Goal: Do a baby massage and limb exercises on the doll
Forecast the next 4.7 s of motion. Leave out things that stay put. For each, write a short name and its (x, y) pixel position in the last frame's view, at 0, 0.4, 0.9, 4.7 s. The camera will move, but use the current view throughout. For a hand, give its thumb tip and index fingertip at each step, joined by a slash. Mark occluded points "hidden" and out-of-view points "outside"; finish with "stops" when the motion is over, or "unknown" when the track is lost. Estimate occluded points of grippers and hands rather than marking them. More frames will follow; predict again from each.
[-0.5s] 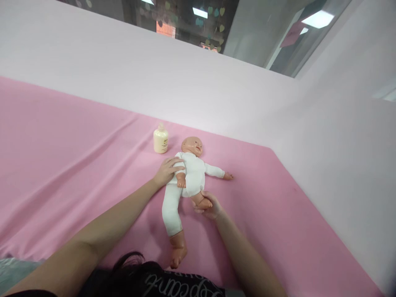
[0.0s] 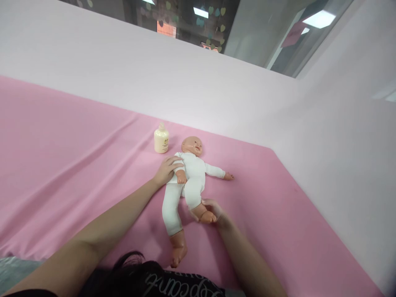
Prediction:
left hand: (174, 165)/(182, 166) (170, 157)/(169, 153) (170, 159)/(166, 151) (175, 164)/(179, 161)
right hand: (198, 200)/(191, 206) (200, 216)/(189, 222) (196, 211)/(189, 225) (209, 197)/(194, 199)

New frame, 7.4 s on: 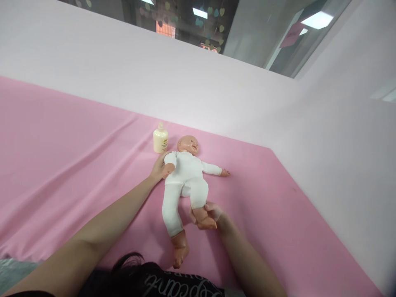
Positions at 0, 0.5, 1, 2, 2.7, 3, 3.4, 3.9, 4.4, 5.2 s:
right hand: (204, 205)/(191, 213) (210, 243)/(193, 251) (206, 212)/(192, 223) (201, 186)/(193, 197) (200, 187)/(188, 193) (200, 188)/(188, 194) (200, 187)/(188, 193) (204, 235)/(190, 234) (203, 200)/(190, 207) (199, 187)/(195, 194)

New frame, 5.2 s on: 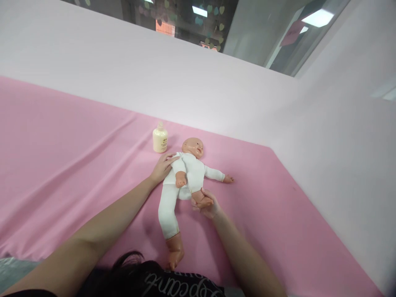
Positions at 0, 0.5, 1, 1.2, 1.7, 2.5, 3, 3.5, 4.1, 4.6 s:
left hand: (173, 162)/(179, 158) (169, 160)/(173, 153) stops
right hand: (199, 186)/(194, 194) (204, 224)/(186, 227) (201, 202)/(189, 207) (201, 188)/(193, 194) (201, 187)/(193, 194) (203, 208)/(189, 211) (201, 186)/(197, 193) (206, 202)/(191, 207) (203, 204)/(189, 208) (200, 186)/(196, 194)

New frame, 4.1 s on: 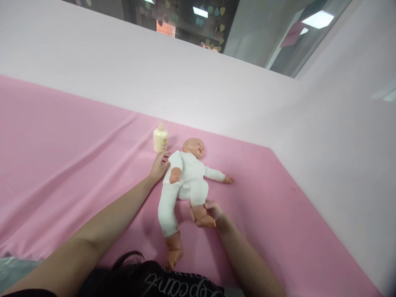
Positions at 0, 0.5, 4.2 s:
left hand: (168, 161)/(170, 152) (171, 161)/(171, 153) (171, 161)/(178, 155)
right hand: (203, 204)/(189, 208) (200, 186)/(196, 194) (199, 192)/(192, 200)

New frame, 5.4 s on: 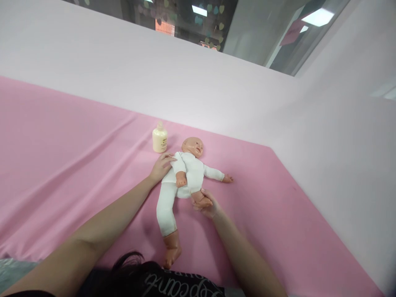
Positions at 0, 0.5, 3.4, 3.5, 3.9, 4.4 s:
left hand: (173, 162)/(176, 161) (169, 160)/(173, 155) (165, 157)/(165, 156) (165, 157)/(165, 157) (169, 159)/(168, 163) (169, 160)/(168, 167)
right hand: (198, 188)/(195, 195) (198, 203)/(187, 207) (198, 217)/(187, 215) unknown

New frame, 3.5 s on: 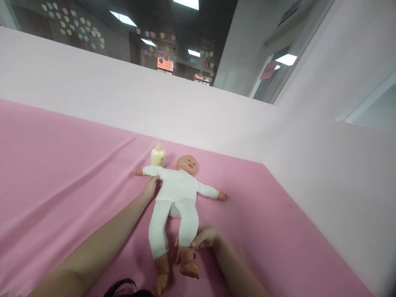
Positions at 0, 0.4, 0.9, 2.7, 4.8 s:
left hand: (161, 175)/(161, 175) (165, 178)/(164, 182) (165, 179)/(163, 185) (163, 176)/(161, 185) unknown

